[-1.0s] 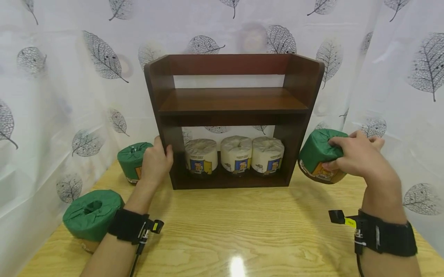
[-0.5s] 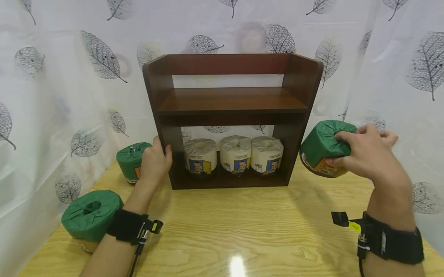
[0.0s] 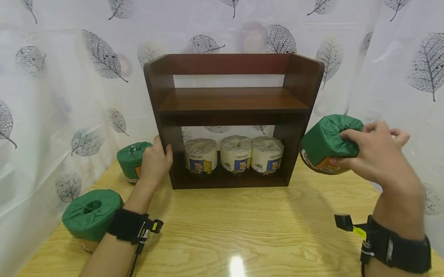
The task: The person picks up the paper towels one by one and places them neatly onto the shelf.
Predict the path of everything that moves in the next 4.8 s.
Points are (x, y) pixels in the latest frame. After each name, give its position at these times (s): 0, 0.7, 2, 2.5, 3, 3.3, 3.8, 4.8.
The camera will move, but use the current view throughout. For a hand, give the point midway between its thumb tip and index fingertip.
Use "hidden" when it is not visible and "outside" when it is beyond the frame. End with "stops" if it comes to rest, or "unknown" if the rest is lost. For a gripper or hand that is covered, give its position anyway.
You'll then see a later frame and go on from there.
green-wrapped paper roll: (331, 144) (320, 138) (308, 121) (302, 114) (302, 112) (298, 112) (291, 106) (272, 84)
right hand: (337, 150) (327, 152) (314, 136) (310, 129) (311, 128) (307, 127) (301, 119) (283, 93)

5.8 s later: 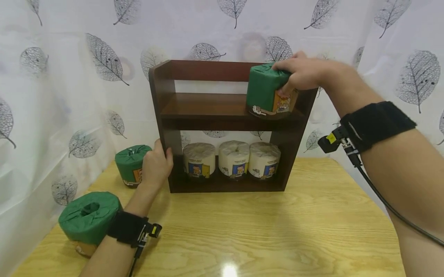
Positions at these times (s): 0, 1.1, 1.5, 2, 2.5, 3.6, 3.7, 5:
right hand: (275, 83) (267, 77) (272, 75) (274, 72) (274, 65) (276, 69) (275, 70) (271, 69)

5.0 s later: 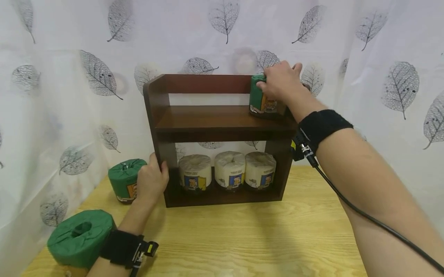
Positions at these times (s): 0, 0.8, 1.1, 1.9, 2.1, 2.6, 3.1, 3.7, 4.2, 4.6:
left hand: (160, 161) (160, 161) (160, 161) (161, 160) (161, 160) (161, 159) (161, 159) (161, 164) (157, 173) (132, 194)
right hand: (262, 80) (274, 73) (290, 80) (310, 117) (307, 129) (294, 147) (291, 157) stops

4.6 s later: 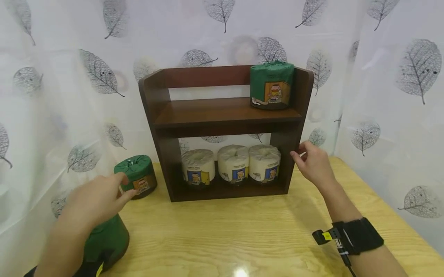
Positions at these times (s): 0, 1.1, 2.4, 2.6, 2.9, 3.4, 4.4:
green-wrapped paper roll: (97, 239) (108, 228) (154, 218) (158, 215) (165, 212) (166, 212) (186, 185)
left hand: (131, 191) (123, 204) (168, 204) (172, 204) (173, 207) (177, 210) (187, 193)

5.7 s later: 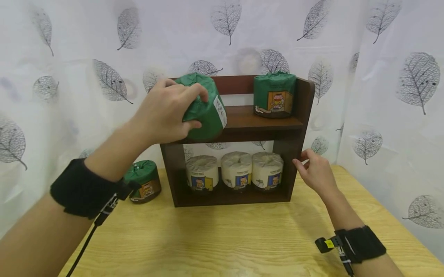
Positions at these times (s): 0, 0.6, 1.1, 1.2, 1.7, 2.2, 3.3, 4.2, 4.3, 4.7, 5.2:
green-wrapped paper roll: (199, 109) (202, 101) (207, 95) (208, 94) (219, 91) (224, 90) (232, 98) stops
left hand: (202, 113) (206, 105) (213, 98) (214, 96) (228, 95) (232, 89) (238, 84) (212, 85) (204, 88) (167, 109) (152, 134)

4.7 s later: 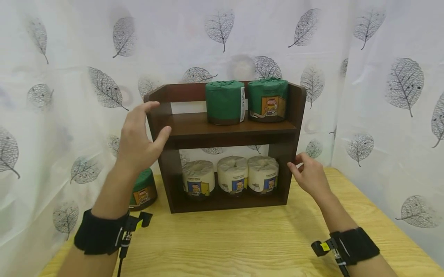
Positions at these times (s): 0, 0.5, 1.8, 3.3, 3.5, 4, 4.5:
left hand: (162, 114) (147, 139) (166, 174) stops
right hand: (292, 164) (292, 164) (296, 155) (213, 89) (210, 87) (208, 81) (214, 88)

